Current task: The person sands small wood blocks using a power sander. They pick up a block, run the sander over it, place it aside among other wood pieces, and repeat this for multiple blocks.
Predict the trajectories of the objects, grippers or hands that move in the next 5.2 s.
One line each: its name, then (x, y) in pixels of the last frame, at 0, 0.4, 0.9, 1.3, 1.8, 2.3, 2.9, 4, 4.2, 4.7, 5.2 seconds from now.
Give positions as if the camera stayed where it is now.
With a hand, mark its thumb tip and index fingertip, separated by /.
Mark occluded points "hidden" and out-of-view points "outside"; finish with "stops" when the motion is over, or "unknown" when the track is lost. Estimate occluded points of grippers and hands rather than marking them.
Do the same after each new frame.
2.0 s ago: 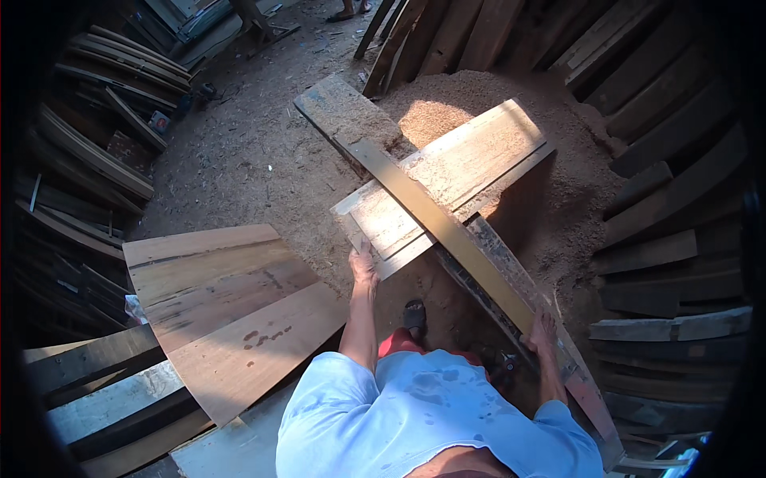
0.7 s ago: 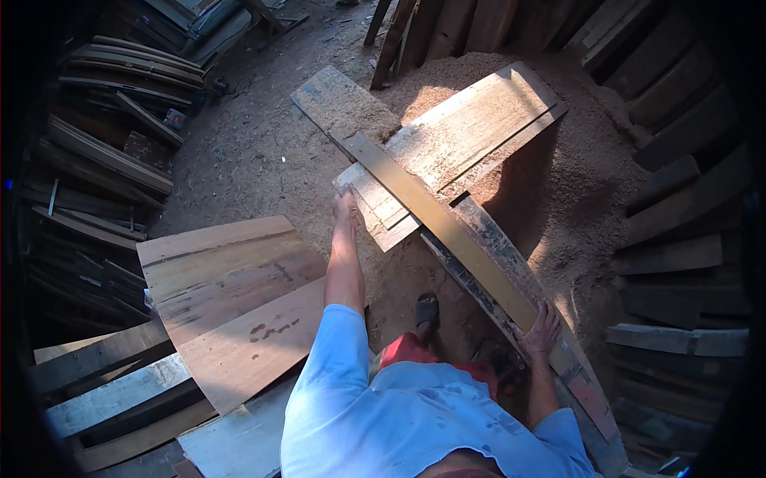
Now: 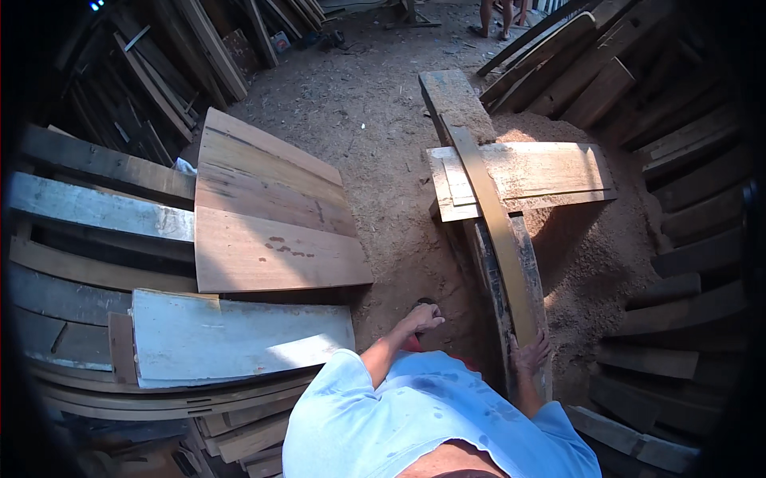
small reddish-brown grooved wood block: (122, 348) (122, 348) (121, 334) (144, 287) (403, 260) (404, 269) (426, 202) (424, 176) (428, 187) (437, 230) (279, 241)
left hand: (442, 320)/(436, 317) (226, 295)/(199, 294) (128, 346)/(111, 342) (157, 301)/(143, 301) (399, 263)/(402, 263) (401, 272)/(400, 275) (426, 209)/(422, 211) (428, 176)/(424, 178) (434, 187)/(425, 187) (444, 232)/(428, 232) (300, 250)/(287, 251)
right hand: (516, 339)/(545, 330) (519, 324)/(549, 317) (524, 322)/(555, 314) (516, 322)/(546, 302) (494, 249)/(517, 228) (491, 258)/(515, 233) (493, 255)/(515, 229) (493, 253)/(516, 228) (495, 253)/(516, 226) (500, 254)/(521, 227) (501, 248)/(517, 223)

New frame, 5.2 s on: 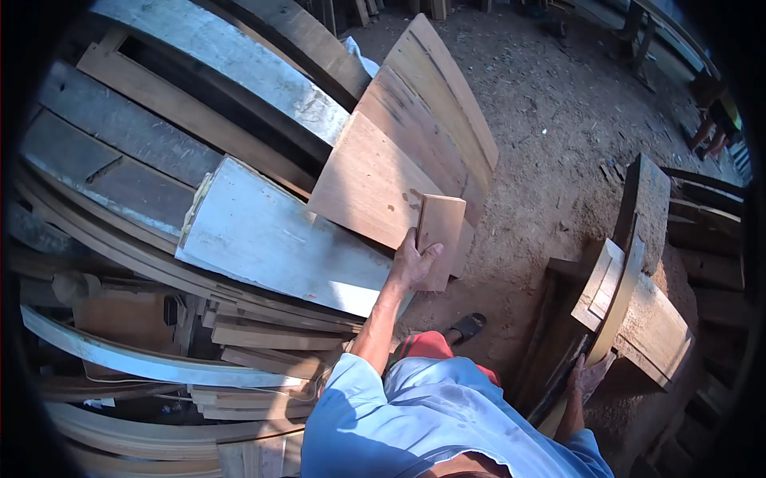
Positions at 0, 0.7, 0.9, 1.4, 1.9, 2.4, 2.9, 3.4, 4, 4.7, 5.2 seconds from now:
small reddish-brown grooved wood block: (438, 240) (187, 196) stops
red and teal electric planer: hidden hidden hidden hidden hidden (447, 442) (403, 425) hidden hidden (482, 403) (521, 356)
left hand: (442, 247)/(424, 232) (186, 196)/(166, 183) (253, 177)/(225, 165) (575, 302)/(567, 298) (573, 290)/(571, 292) (540, 430)/(570, 432) (517, 424)/(539, 440) (514, 433)/(538, 446) (510, 439)/(538, 447) (578, 387)/(607, 367) (512, 267)/(505, 255)
right hand: (583, 358)/(609, 351) (588, 359)/(612, 353) (583, 354)/(612, 347) (574, 360)/(607, 357) (534, 380)/(555, 382) (443, 436)/(438, 436) (415, 417)/(411, 416) (417, 408)/(413, 410) (433, 427)/(434, 431) (475, 402)/(493, 400) (506, 368)/(532, 354)

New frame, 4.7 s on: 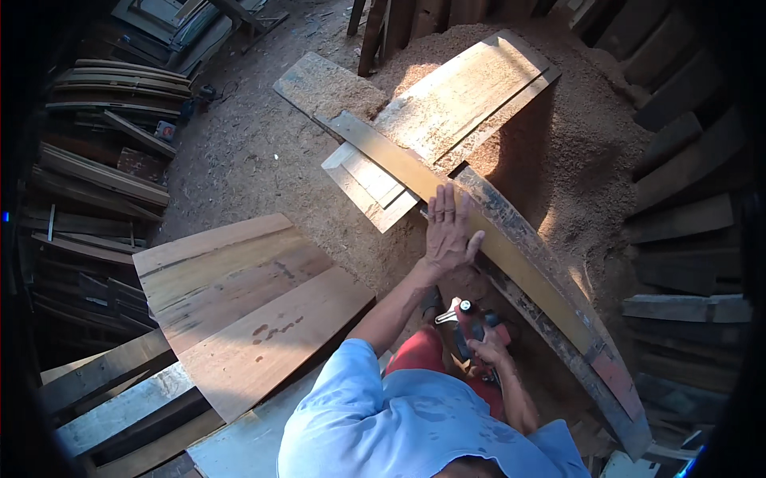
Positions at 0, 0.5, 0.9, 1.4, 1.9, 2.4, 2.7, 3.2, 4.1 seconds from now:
red and teal electric planer: (479, 333) (419, 296) (382, 291) (389, 247) (372, 230) (340, 199) (318, 176) (321, 223) (379, 254)
left hand: (481, 232)/(462, 192) (337, 272)/(330, 271) (389, 316)/(371, 307) (395, 277)/(374, 262) (379, 259)/(360, 246) (347, 228)/(331, 218) (322, 202)/(315, 197) (329, 252)/(313, 247) (385, 284)/(365, 274)
right hand: (470, 344)/(483, 318) (420, 321)/(424, 281) (376, 317)/(377, 294) (380, 270)/(393, 267) (363, 254)/(379, 251) (326, 217)/(343, 214) (302, 190)/(321, 190) (305, 239)/(323, 233) (367, 277)/(386, 274)

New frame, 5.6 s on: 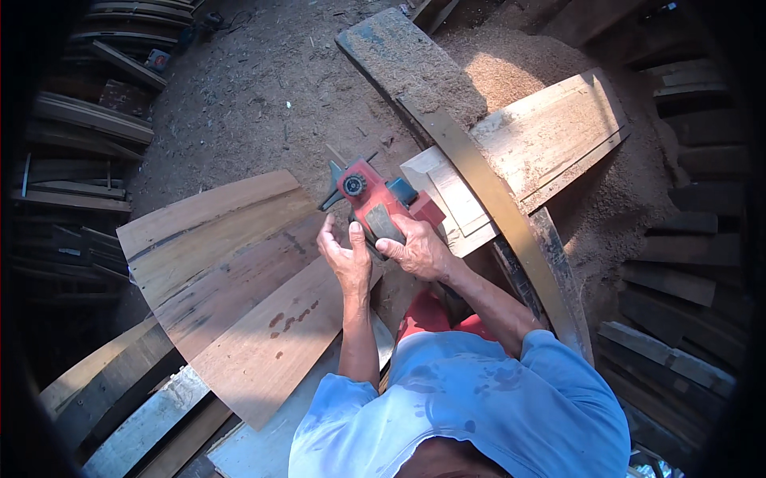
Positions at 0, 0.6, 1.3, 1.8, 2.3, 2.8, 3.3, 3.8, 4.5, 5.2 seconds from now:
small reddish-brown grooved wood block: outside outside outside outside outside (218, 453) (325, 288) (427, 236) (404, 198) (410, 215)
red and teal electric planer: (379, 212) (440, 288) (459, 288) (453, 292) (467, 278) (467, 279) (471, 286) (477, 294) stops
left hand: (356, 224)/(330, 218) (428, 186)/(424, 184) (471, 260)/(468, 266) (264, 380)/(243, 386) outside (221, 461)/(210, 454) (311, 296)/(309, 277) (427, 231)/(408, 222) (400, 182)/(374, 180) (415, 207)/(402, 195)
right hand: (377, 244)/(382, 230) (418, 303)/(423, 284) (448, 298)/(451, 283) (442, 291)/(448, 291) (455, 273)/(469, 278) (454, 277)/(465, 280) (459, 286)/(467, 292) (465, 294)/(475, 290) stops

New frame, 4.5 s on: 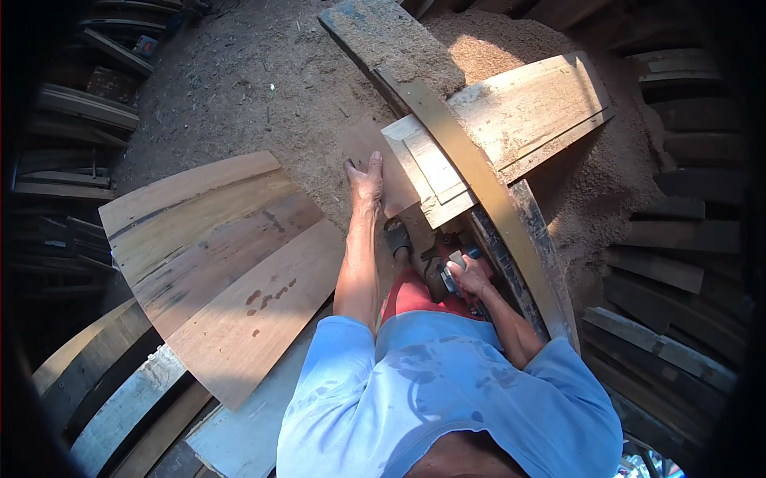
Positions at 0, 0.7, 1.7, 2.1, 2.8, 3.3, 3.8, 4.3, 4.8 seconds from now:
small reddish-brown grooved wood block: (382, 168) (388, 186) (400, 204) (346, 270) (236, 418) (207, 474) (192, 470) hidden hidden
red and teal electric planer: (461, 274) (459, 273) (458, 281) (445, 276) (440, 274) (413, 265) (428, 276) (451, 291) (478, 312)
left hand: (378, 152)/(353, 153) (392, 177)/(380, 166) (401, 198)/(391, 188) (342, 266)/(327, 257) (249, 404)/(229, 413) (205, 465)/(189, 472) (337, 237)/(317, 224) (433, 189)/(436, 192) (453, 268)/(452, 272)
right hand: (449, 264)/(456, 265) (447, 268)/(456, 263) (441, 284)/(451, 279) (433, 279)/(441, 270) (427, 269)/(438, 273) (398, 260)/(410, 264) (412, 277)/(421, 256) (439, 295)/(450, 277) (462, 314)/(464, 310)

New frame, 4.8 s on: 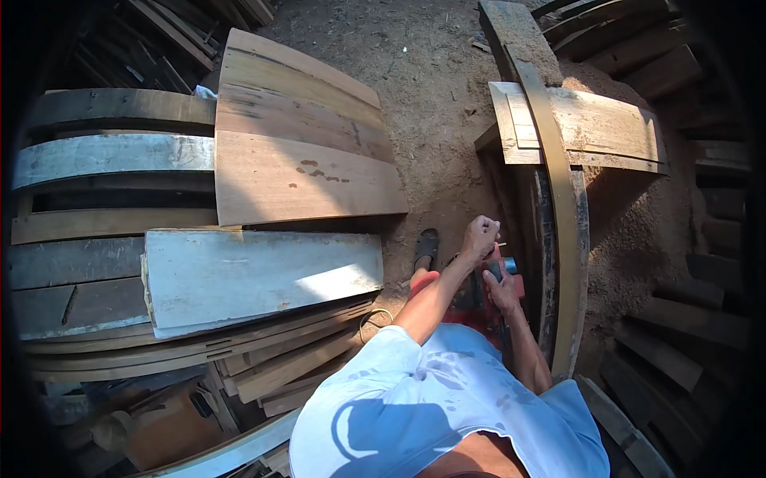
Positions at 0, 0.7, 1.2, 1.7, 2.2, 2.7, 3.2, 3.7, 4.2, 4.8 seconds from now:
red and teal electric planer: (500, 278) (480, 267) (475, 240) (470, 227) stops
left hand: (496, 222)/(493, 227) (451, 219)/(446, 219) (508, 151)/(503, 159) (511, 147)/(505, 150) (457, 208)/(462, 200) (371, 245)/(360, 246) (380, 251)/(375, 245) (372, 234)/(360, 222) (369, 224)/(362, 211) (372, 228)/(369, 215)
right hand: (485, 270)/(487, 272) (471, 264)/(482, 262) (466, 243)/(483, 231) (459, 228)/(473, 216) (464, 233)/(471, 227) stops

